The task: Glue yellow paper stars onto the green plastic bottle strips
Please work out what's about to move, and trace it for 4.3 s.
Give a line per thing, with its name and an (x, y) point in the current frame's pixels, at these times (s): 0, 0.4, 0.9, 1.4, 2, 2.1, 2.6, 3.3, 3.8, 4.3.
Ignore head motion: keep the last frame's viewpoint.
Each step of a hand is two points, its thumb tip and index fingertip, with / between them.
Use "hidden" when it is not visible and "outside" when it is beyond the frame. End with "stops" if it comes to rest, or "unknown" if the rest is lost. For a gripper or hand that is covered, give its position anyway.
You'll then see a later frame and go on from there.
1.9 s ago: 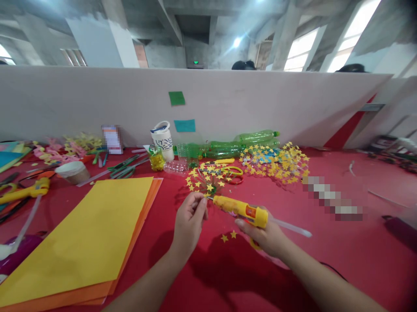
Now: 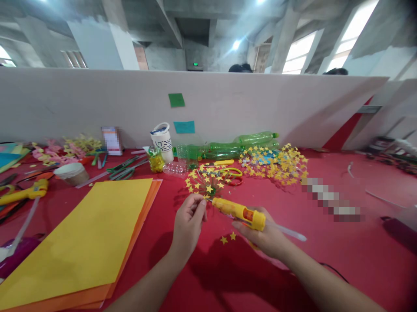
yellow hot glue gun: (241, 213) (241, 213) (257, 188) (246, 206) (251, 207) stops
yellow paper star: (207, 198) (206, 197) (207, 197) (219, 209) (223, 219) (224, 218) (219, 202) (210, 204) stops
left hand: (205, 201)/(206, 204) (205, 201)/(206, 203) (206, 201)/(207, 205) (217, 211)/(216, 217) (221, 221)/(218, 227) (220, 218)/(218, 224) (207, 204)/(212, 206) (209, 203)/(210, 206) stops
right hand: (234, 224)/(237, 230) (235, 225)/(236, 228) (252, 199)/(254, 198) (250, 210)/(240, 205) (230, 222)/(227, 225) (231, 219)/(227, 223) (224, 206)/(223, 207) (217, 206)/(216, 207) (218, 205)/(217, 204) (218, 204)/(216, 202)

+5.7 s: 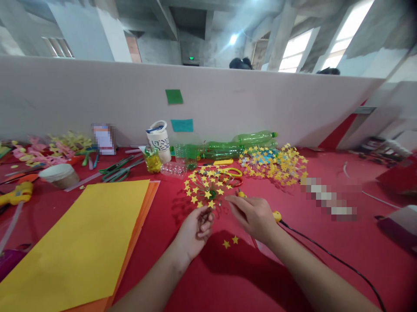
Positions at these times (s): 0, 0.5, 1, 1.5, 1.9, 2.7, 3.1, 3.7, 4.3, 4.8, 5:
yellow hot glue gun: (245, 198) (245, 198) (245, 198) (245, 198) (245, 198) (256, 197) (244, 200) (244, 205) (270, 207) (263, 226) (261, 223)
yellow paper star: (235, 240) (236, 239) (236, 231) (232, 225) (232, 227) (246, 245) (254, 251) (232, 256) (215, 208) (212, 206) (212, 205)
left hand: (208, 208)/(211, 211) (219, 220)/(222, 219) (229, 229)/(229, 231) (232, 228)/(232, 234) (232, 230)/(232, 235) (244, 248)/(246, 251) (250, 256)/(251, 260) (225, 257)/(228, 258) (215, 213)/(215, 219) (210, 209)/(210, 213) (210, 208)/(210, 213)
right hand: (233, 207)/(225, 201) (241, 239)/(245, 241) (240, 233)/(238, 236) (237, 226)/(235, 231) (236, 225)/(234, 231) (265, 215)/(257, 199) (251, 216)/(247, 200) (245, 222)/(243, 206) (258, 217)/(256, 208) (250, 233)/(244, 232) (250, 229)/(249, 236)

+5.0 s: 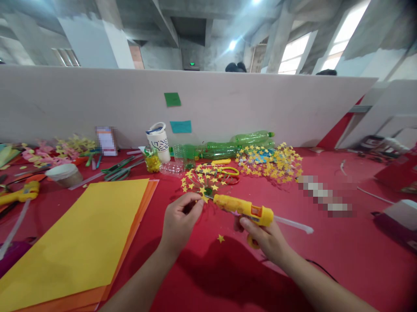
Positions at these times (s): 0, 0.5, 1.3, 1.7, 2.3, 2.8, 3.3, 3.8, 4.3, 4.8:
yellow hot glue gun: (246, 210) (245, 210) (245, 210) (245, 209) (256, 204) (243, 211) (259, 211) stops
yellow paper star: (205, 198) (205, 200) (205, 200) (205, 199) (206, 199) (218, 213) (225, 221) (223, 206) (214, 203) (214, 201)
left hand: (202, 201)/(202, 206) (203, 202)/(203, 205) (202, 201)/(203, 206) (202, 201)/(203, 206) (204, 206)/(206, 210) (216, 217)/(214, 223) (222, 225)/(216, 230) (212, 206)/(217, 211) (212, 203)/(209, 210) (212, 204)/(209, 209)
right hand: (240, 220)/(239, 227) (239, 220)/(241, 229) (239, 220)/(242, 229) (239, 219)/(243, 229) (246, 210)/(247, 206) (254, 215)/(243, 205) (232, 227)/(226, 226) (229, 208)/(228, 210) (219, 204)/(219, 206) (219, 203)/(219, 205)

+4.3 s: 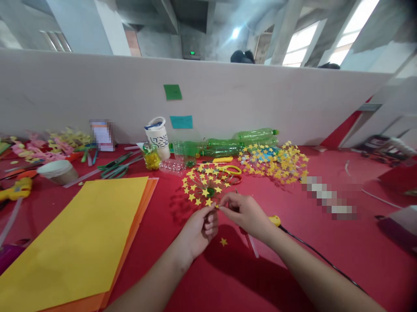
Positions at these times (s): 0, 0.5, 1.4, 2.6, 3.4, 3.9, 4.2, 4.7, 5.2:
yellow paper star: (223, 242) (223, 242) (223, 242) (223, 242) (223, 242) (223, 242) (223, 242) (229, 216) (224, 216)
left hand: (215, 205)/(212, 213) (214, 206)/(211, 212) (215, 206)/(213, 211) (215, 206)/(213, 210) (215, 206)/(214, 210) (213, 208)/(212, 212) (213, 215)/(218, 211) (221, 217)/(224, 223) (228, 219)/(228, 226)
right hand: (223, 208)/(223, 210) (223, 207)/(222, 208) (223, 203)/(222, 204) (222, 204)/(221, 203) (219, 203)/(222, 202) (235, 199)/(234, 200) (229, 245)/(234, 246) (235, 224)/(235, 227) (233, 224)/(228, 220)

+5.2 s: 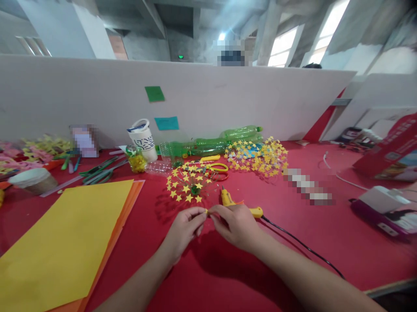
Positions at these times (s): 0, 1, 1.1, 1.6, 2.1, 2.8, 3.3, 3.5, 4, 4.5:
yellow paper star: (207, 211) (205, 211) (202, 209) (196, 200) stops
left hand: (209, 213)/(209, 220) (205, 215)/(207, 221) (201, 214)/(203, 219) (189, 201)/(190, 206) (191, 203)/(194, 207) (192, 205)/(193, 209) (191, 204)/(194, 207) stops
right hand: (215, 217)/(210, 214) (248, 217)/(241, 212) (246, 215)/(238, 210) (226, 209)/(232, 212) (224, 218)/(224, 218) (221, 218)/(222, 216) (221, 219)/(222, 218) (220, 218)/(222, 218) (220, 219)/(224, 220) (223, 214)/(234, 217)

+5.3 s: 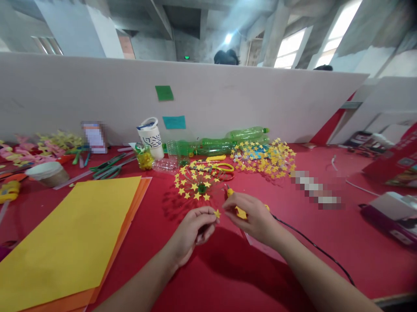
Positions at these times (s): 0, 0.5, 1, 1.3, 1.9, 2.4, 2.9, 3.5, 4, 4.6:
yellow paper star: (217, 214) (218, 216) (225, 197) (219, 197) (216, 197) (214, 197) (214, 197) (214, 198) (212, 195) (210, 193)
left hand: (216, 217)/(217, 224) (216, 219)/(215, 226) (215, 207)/(221, 208) (214, 200)/(217, 202) (213, 198)/(210, 205) (212, 201)/(210, 205) (212, 199)/(209, 205) (213, 199)/(209, 206) (210, 200)/(210, 201) (205, 198)/(206, 199)
right hand: (230, 211)/(225, 212) (225, 219)/(221, 221) (230, 197)/(230, 201) (225, 196)/(225, 198) (222, 197)/(222, 199) (218, 196)/(219, 198) (219, 196)/(219, 197) (219, 196)/(219, 198) (215, 195)/(219, 194) (221, 187)/(225, 191)

